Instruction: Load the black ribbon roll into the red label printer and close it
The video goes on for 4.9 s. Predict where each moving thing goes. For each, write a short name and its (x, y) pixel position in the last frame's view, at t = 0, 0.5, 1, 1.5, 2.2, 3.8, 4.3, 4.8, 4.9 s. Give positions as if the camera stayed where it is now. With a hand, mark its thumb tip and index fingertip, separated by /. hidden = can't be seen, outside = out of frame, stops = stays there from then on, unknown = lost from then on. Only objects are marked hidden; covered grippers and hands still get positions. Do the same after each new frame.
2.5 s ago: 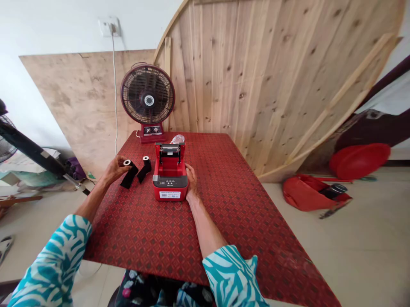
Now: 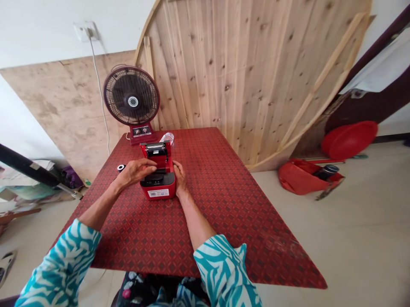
left hand: (155, 168)/(157, 166) (155, 180)/(157, 176) (156, 189)/(158, 189) (157, 195)/(159, 190) (145, 184)/(148, 177) (144, 179)/(147, 164) stops
right hand: (175, 166)/(172, 162) (175, 166)/(172, 163) (175, 166)/(172, 162) (175, 152)/(173, 152) (172, 164)/(173, 159) unknown

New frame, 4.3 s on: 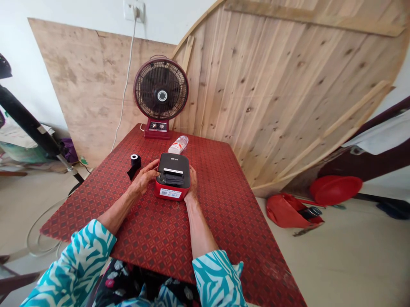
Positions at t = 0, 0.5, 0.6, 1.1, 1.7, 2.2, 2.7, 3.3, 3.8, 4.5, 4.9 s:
black ribbon roll: hidden (173, 166) (173, 166) (173, 169) (172, 169) (173, 167) (158, 150) (149, 158) stops
black ribbon roll: (135, 160) (135, 160) (135, 160) (135, 160) (135, 160) (135, 160) (135, 160) (135, 160) (136, 162) (174, 165) (172, 171)
left hand: (158, 174)/(162, 159) (159, 175)/(162, 160) (159, 175)/(162, 160) (172, 163)/(177, 160) (174, 170)/(175, 172) (171, 173)/(176, 171) (159, 156)/(161, 148) (149, 157)/(149, 151) (138, 164)/(135, 158) (172, 168)/(175, 161) (171, 172)/(175, 169)

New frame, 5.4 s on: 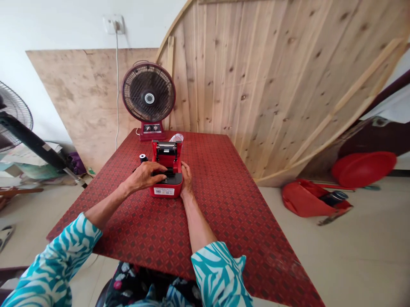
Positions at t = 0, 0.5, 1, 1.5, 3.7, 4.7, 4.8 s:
black ribbon roll: (167, 173) (165, 173) (158, 168) (152, 169) hidden (166, 169) (167, 168)
left hand: (164, 176)/(167, 172) (162, 180)/(164, 181) (162, 187)/(164, 185) (160, 191)/(165, 186) (151, 174)/(153, 162) (168, 168)/(170, 170) (167, 171)/(170, 171)

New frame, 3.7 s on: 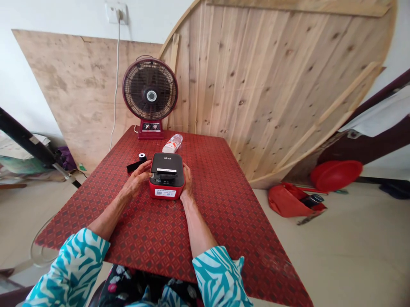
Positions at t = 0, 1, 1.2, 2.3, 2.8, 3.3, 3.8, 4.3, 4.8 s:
black ribbon roll: (142, 159) (142, 159) (142, 159) (142, 159) (142, 159) (140, 152) (167, 164) (165, 169) (168, 174)
black ribbon roll: hidden (166, 169) (167, 168) (129, 165) stops
left hand: (152, 174)/(154, 161) (169, 168)/(171, 170) (167, 171)/(170, 171) (129, 166)/(130, 159) (139, 159)/(139, 156) (138, 152)/(138, 148) (169, 169)/(172, 163) (167, 172)/(169, 169) (165, 178)/(168, 174)

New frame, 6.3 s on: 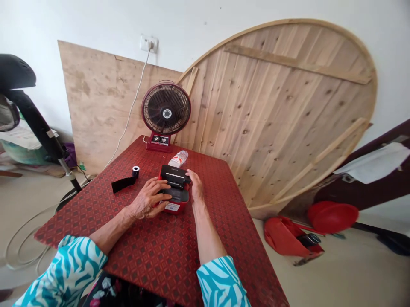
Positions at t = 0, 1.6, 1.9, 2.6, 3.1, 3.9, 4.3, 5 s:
black ribbon roll: hidden hidden hidden (172, 180) (172, 180) (171, 182) (172, 180) (167, 166)
left hand: (166, 203)/(172, 199) (159, 186)/(163, 172) (159, 186)/(162, 172) (159, 185)/(159, 173) (165, 175)/(168, 168) (173, 185)/(174, 186) (171, 185)/(175, 185) (169, 174)/(173, 171)

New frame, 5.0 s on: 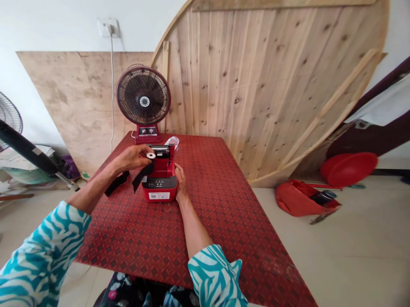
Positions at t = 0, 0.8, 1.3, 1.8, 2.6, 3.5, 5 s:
black ribbon roll: (150, 158) (136, 165) stops
black ribbon roll: (126, 174) (126, 174) (126, 173) (152, 166) (159, 171) (158, 175) hidden
left hand: (153, 166)/(158, 161) (130, 162)/(131, 158) (126, 176)/(127, 171) (151, 170)/(153, 164) (162, 172)/(164, 172) (158, 182)/(160, 183) (143, 171)/(148, 170)

